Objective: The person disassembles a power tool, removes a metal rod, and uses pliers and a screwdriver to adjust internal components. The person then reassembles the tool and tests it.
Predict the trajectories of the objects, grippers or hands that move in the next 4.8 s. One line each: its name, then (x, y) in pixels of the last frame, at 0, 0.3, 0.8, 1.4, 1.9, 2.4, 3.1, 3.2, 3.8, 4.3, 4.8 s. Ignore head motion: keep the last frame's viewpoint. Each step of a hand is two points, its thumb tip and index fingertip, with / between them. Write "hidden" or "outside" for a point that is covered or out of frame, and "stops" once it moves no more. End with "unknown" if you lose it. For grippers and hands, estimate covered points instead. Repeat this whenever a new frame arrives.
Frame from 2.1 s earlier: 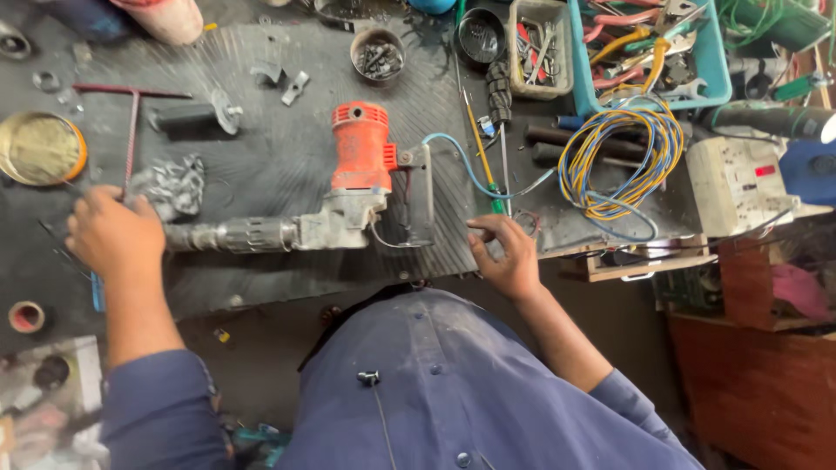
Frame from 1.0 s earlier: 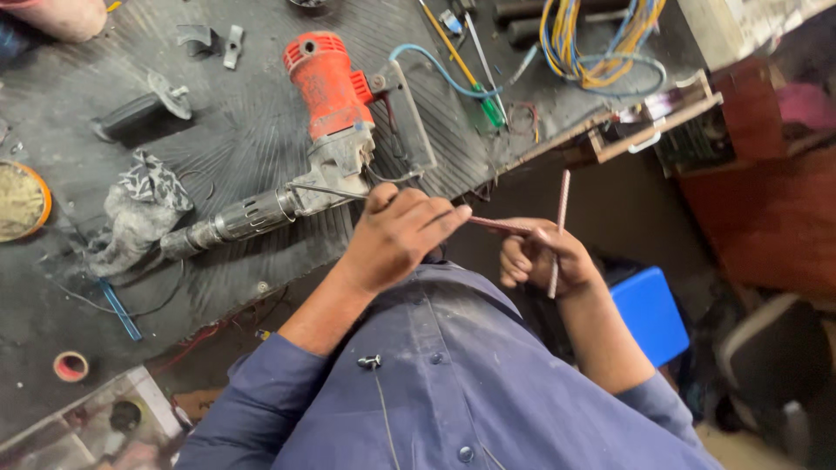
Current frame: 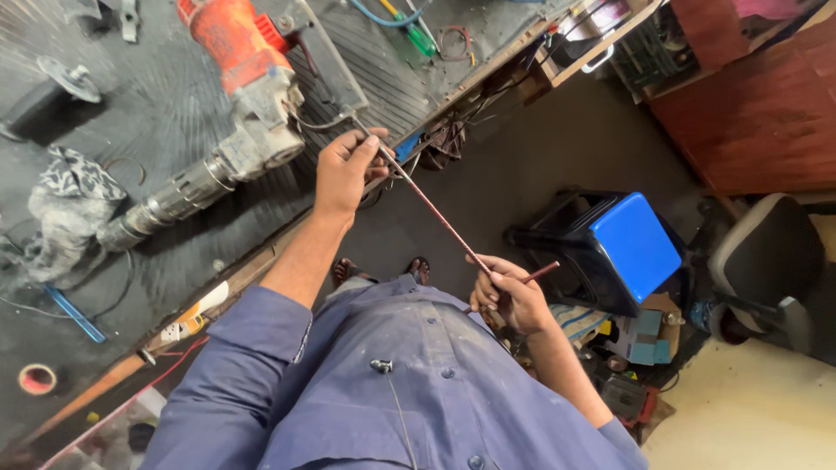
red T-handle hex wrench: (441, 218) (437, 223) (414, 223) (415, 231) (418, 230) (412, 243) (411, 246) (413, 246) (408, 233) stops
left hand: (372, 139)/(384, 133) (370, 146)/(380, 139) (350, 149)/(348, 151) (325, 142)/(334, 116) (326, 146)/(336, 120) (415, 243)/(427, 245) (424, 249)/(432, 247) (424, 248)/(432, 245) (425, 237)/(430, 224) (424, 232)/(433, 214) (427, 241)/(429, 222)
right hand: (496, 275)/(470, 257) (490, 279)/(466, 264) (461, 291)/(441, 279) (455, 296)/(439, 286) (465, 303)/(462, 268) (456, 353)/(466, 307) (484, 340)/(503, 305) (491, 336)/(493, 299) (501, 308)/(464, 296) (485, 333)/(457, 300) (477, 307)/(476, 292)

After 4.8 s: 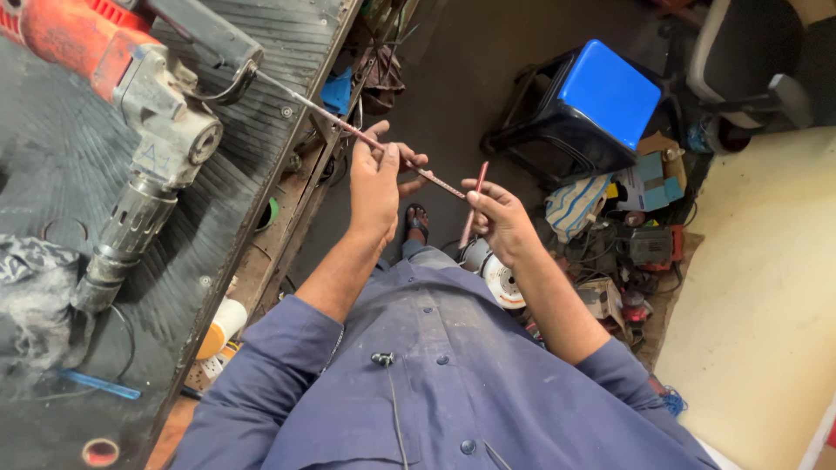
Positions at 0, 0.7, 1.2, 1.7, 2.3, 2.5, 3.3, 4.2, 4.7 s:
red T-handle hex wrench: (376, 145) (371, 153) (379, 148) (375, 144) (359, 146) (363, 140) (364, 141) (364, 161) (367, 152)
left hand: (392, 146)/(387, 128) (388, 152)/(390, 143) (394, 141)/(394, 130) (381, 144)/(389, 134) (376, 142)/(380, 139) (378, 135)/(384, 131) (371, 131)/(374, 119) (351, 136)/(357, 120) (244, 57)/(260, 69)
right hand: (472, 192)/(466, 181) (511, 195)/(474, 169) (497, 228)/(443, 242) (553, 223)/(475, 207) (578, 167)/(494, 166) (487, 211)/(466, 240) (428, 226)/(460, 250) (425, 235)/(416, 217) (436, 210)/(439, 198)

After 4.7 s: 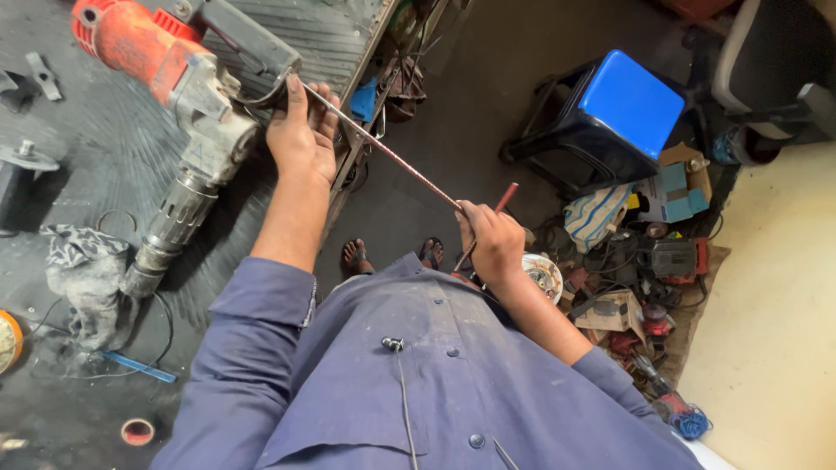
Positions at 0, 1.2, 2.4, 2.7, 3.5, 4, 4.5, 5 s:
red T-handle hex wrench: (397, 159) (394, 158) (402, 168) (412, 168) (445, 178) (433, 197) (388, 169) (388, 164)
left hand: (290, 72)/(303, 82) (392, 147)/(392, 149) (334, 98)/(346, 91) (307, 75)/(327, 82) outside (174, 60)/(193, 68) (312, 98)/(322, 86) (315, 94)/(322, 85)
right hand: (460, 216)/(464, 204) (471, 228)/(446, 206) (454, 219)/(440, 221) (464, 218)/(451, 216) (497, 225)/(493, 220) (511, 261)/(460, 242) (446, 217)/(432, 219) (448, 211)/(433, 217)

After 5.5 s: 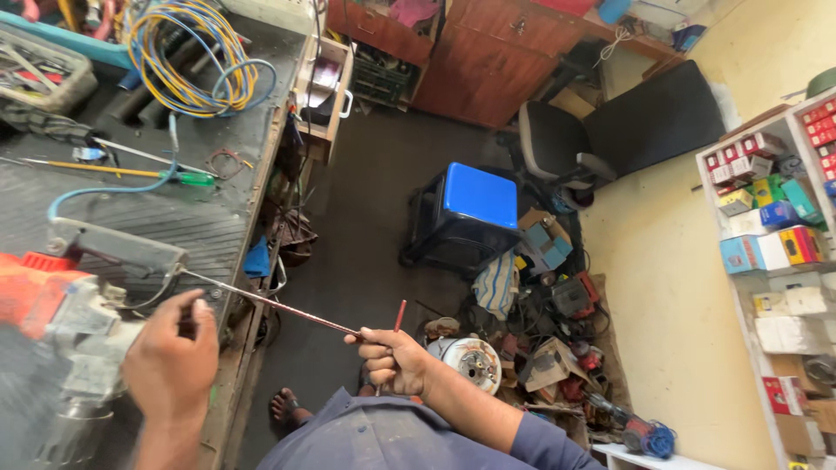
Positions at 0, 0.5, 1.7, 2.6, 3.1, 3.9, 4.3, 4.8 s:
red T-handle hex wrench: (298, 313) (299, 314) (312, 304) (309, 306) (319, 303) (303, 308) (303, 299) (300, 305)
left hand: (201, 306)/(199, 298) (165, 296)/(150, 272) (281, 293)/(293, 297) (284, 287)/(289, 279) (290, 287)/(294, 278) (283, 290)/(285, 282) (283, 286)/(282, 276) (276, 291)/(278, 281)
right hand: (366, 329)/(355, 341) (360, 342)/(356, 329) (397, 325)/(398, 315) (383, 377)/(378, 369) (402, 287)/(391, 298) (411, 302)/(368, 349) (425, 320)/(407, 306) (422, 291)/(381, 310)

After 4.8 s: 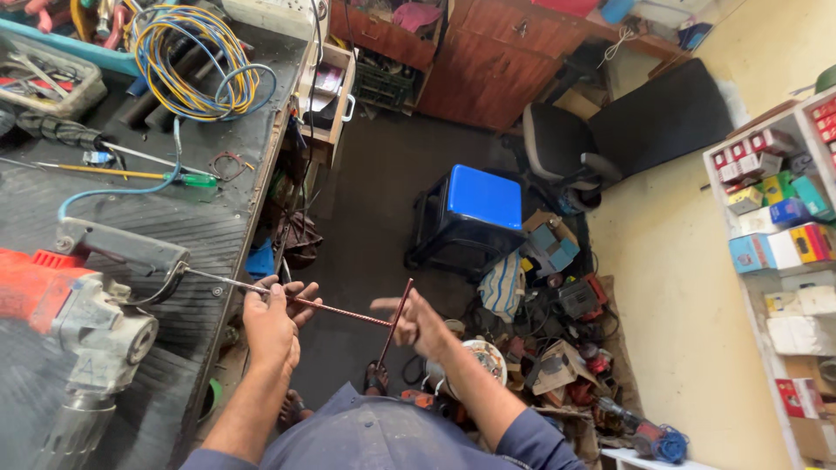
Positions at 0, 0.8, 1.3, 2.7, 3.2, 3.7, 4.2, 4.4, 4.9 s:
red T-handle hex wrench: (298, 300) (302, 298) (298, 300) (303, 298) (298, 298) (301, 295) (312, 292) (332, 271) (355, 248)
left hand: (275, 286)/(277, 277) (283, 281)/(291, 277) (283, 287)/(285, 279) (259, 276)/(263, 267) (250, 278)/(257, 266) (238, 270)/(239, 257) (251, 265)/(261, 252) (201, 264)/(210, 261) (190, 262)/(206, 254)
right hand: (416, 288)/(376, 306) (390, 389)/(375, 363) (418, 276)/(396, 284) (415, 311)/(386, 366) (441, 296)/(389, 315) (404, 305)/(372, 319) (376, 320)/(368, 332) (393, 308)/(384, 320) (415, 277)/(407, 286)

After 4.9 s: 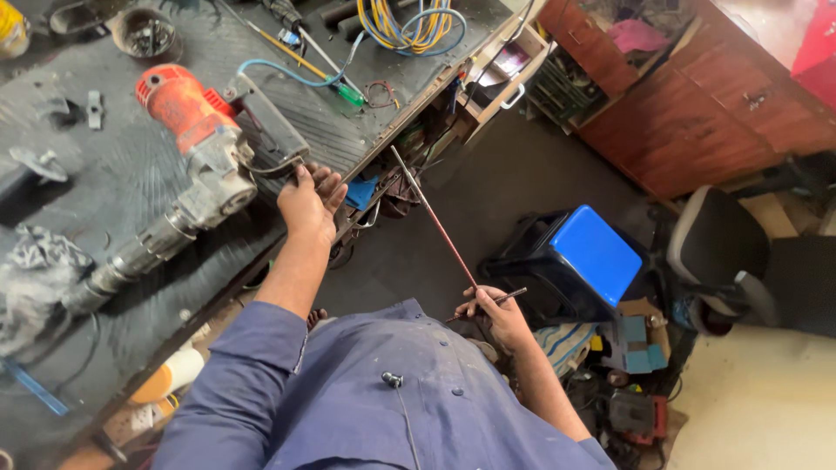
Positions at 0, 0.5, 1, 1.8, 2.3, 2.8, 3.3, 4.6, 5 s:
red T-handle hex wrench: (440, 228) (432, 201) (379, 142) (311, 32) (324, 14) (307, 33) (275, 67) (218, 42) (218, 42)
orange power tool motor body with grey handle: (187, 107) (187, 107) (187, 107) (197, 110) (220, 121) (260, 147) (254, 147) (249, 144) (280, 135)
grey metal gearbox head with chuck barrel: (187, 213) (187, 213) (187, 213) (207, 203) (204, 200) (203, 202) (196, 202) (124, 192) (128, 223)
left hand: (300, 159)/(317, 160) (275, 138)/(272, 123) (138, 6)/outside (263, 194)/(177, 123) (231, 201)/(165, 147) (183, 191)/(178, 163) (173, 204)/(163, 134) (139, 201)/(52, 125) (105, 184)/(124, 171)
right hand: (478, 289)/(466, 292) (474, 257)/(463, 263) (424, 190)/(416, 198) (377, 83)/(369, 93) (391, 77)/(382, 83) (364, 105)/(358, 112) (345, 114)/(347, 112) (268, 113)/(251, 79) (287, 103)/(284, 83)

